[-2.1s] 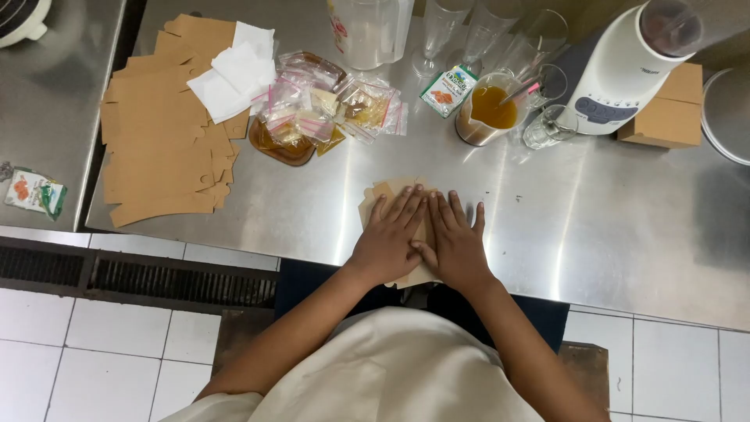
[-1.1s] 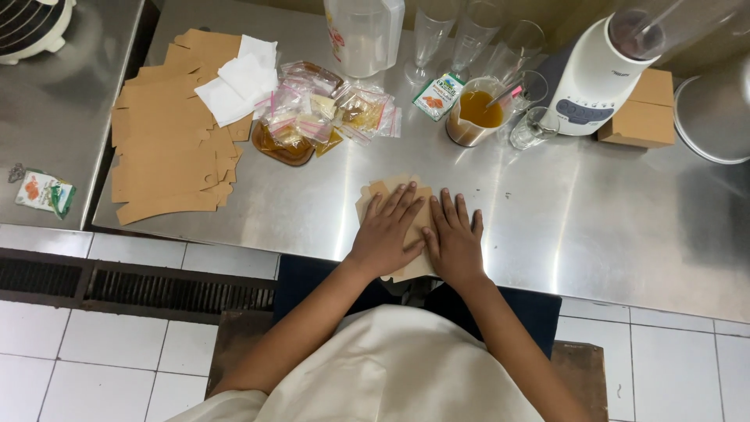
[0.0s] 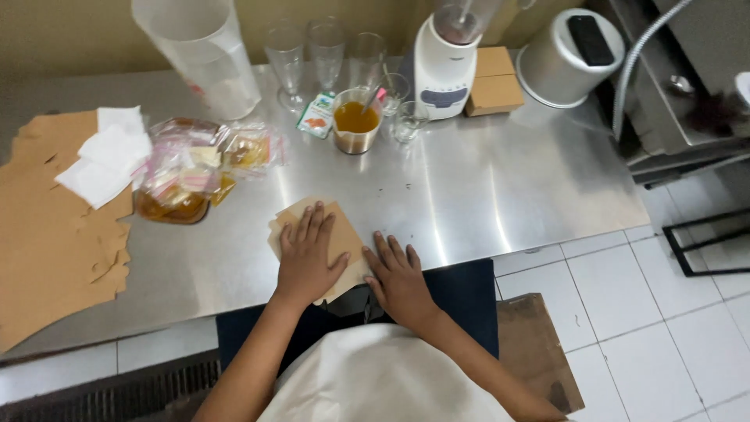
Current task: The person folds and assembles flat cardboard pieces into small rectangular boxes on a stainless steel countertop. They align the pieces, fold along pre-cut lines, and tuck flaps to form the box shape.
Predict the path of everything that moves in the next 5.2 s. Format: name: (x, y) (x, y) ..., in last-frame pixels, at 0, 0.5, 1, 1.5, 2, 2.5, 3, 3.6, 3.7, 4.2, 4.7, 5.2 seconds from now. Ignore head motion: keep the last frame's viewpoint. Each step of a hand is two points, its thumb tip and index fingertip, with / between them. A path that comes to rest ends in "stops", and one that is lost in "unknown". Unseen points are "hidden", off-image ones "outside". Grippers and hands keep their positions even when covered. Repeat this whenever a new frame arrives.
right hand: (367, 277)/(362, 248) (350, 246)/(347, 219) (337, 226)/(334, 201) (350, 250)/(348, 220) (365, 277)/(363, 247) (359, 267)/(351, 243) (347, 240)/(340, 216) (343, 229)/(335, 203) (346, 235)/(337, 207) (368, 262)/(363, 236) (346, 232)/(336, 208) (345, 233)/(335, 206)

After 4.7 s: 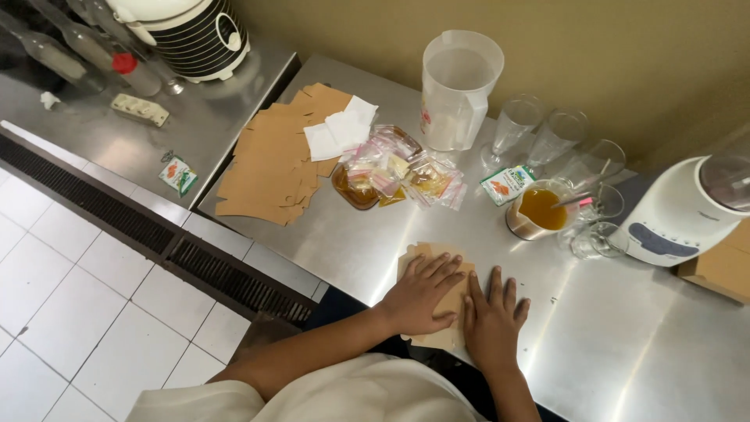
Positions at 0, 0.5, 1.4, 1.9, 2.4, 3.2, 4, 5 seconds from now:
left hand: (456, 317)/(463, 275) (457, 311)/(462, 271) (455, 310)/(462, 276) (453, 310)/(462, 276) (432, 281)/(436, 242) (421, 269)/(422, 241) (454, 316)/(462, 284) (473, 337)/(476, 273)
right hand: (467, 300)/(472, 273) (465, 300)/(472, 271) (471, 340)/(473, 314) (471, 300)/(473, 278) (471, 301)/(493, 275) (483, 315)/(481, 296) (505, 310)/(522, 298) (518, 335)/(521, 331)

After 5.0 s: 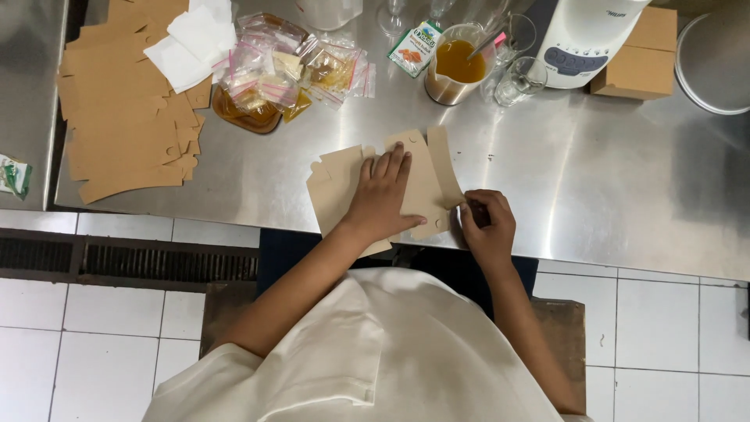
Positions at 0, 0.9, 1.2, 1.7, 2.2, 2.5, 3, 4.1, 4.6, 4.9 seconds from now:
flat brown cardboard box blank: (384, 192) (364, 164) stops
left hand: (424, 221)/(408, 157) (407, 222)/(406, 177) (407, 220)/(407, 176) (408, 217)/(408, 176) (414, 218)/(407, 177) stops
right hand: (465, 203)/(466, 197) (421, 246)/(404, 231) (425, 247)/(409, 231) (423, 239)/(404, 225) (431, 243)/(408, 228) (440, 248)/(413, 232) (428, 241)/(404, 225) (428, 246)/(408, 227) (417, 244)/(398, 223) (429, 249)/(407, 228)

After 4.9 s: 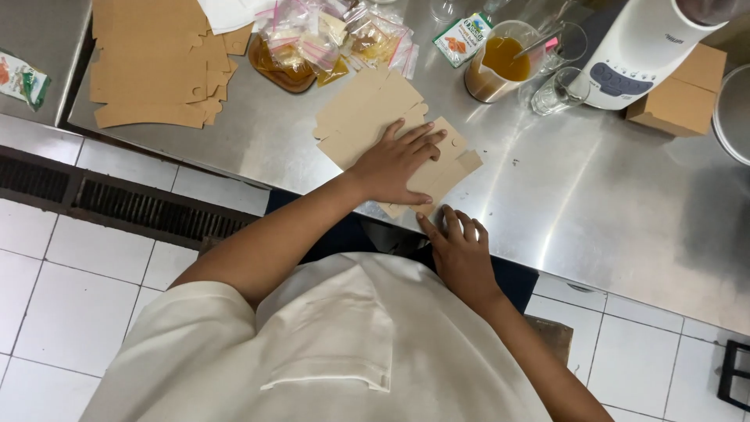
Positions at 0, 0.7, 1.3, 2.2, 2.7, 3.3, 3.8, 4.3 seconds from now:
left hand: (430, 202)/(434, 162) (432, 203)/(436, 162) (430, 202)/(434, 163) (431, 202)/(435, 163) (429, 202)/(439, 160) (405, 190)/(422, 194) (426, 190)/(423, 189) (426, 197)/(422, 184)
right hand: (436, 241)/(419, 215) (436, 242)/(420, 215) (435, 243)/(415, 213) (429, 240)/(416, 213) (422, 240)/(421, 211) (439, 228)/(453, 203) (428, 231)/(431, 204) (427, 233)/(437, 206)

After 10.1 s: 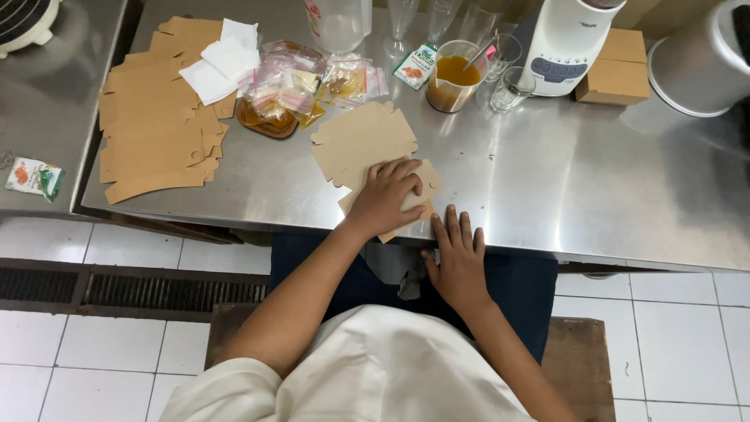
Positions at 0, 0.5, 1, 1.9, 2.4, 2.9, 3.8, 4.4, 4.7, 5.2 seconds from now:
flat brown cardboard box blank: (374, 169) (374, 170) (361, 188) (411, 221) (406, 216) (380, 220) (365, 194) stops
left hand: (422, 209)/(416, 196) (422, 209)/(417, 197) (426, 200)/(413, 190) (397, 157)/(385, 134) (379, 157)/(386, 154) (381, 156)/(386, 154) (419, 199)/(402, 153) (419, 206)/(402, 152) (418, 208)/(402, 152) (412, 206)/(407, 153)
right hand: (424, 254)/(434, 216) (422, 244)/(431, 206) (418, 252)/(437, 216) (445, 169)/(447, 157) (445, 168)/(441, 164) (419, 204)/(418, 186) (416, 239)/(424, 206) (403, 228)/(436, 179) (407, 210)/(429, 164) (400, 179)/(419, 139)

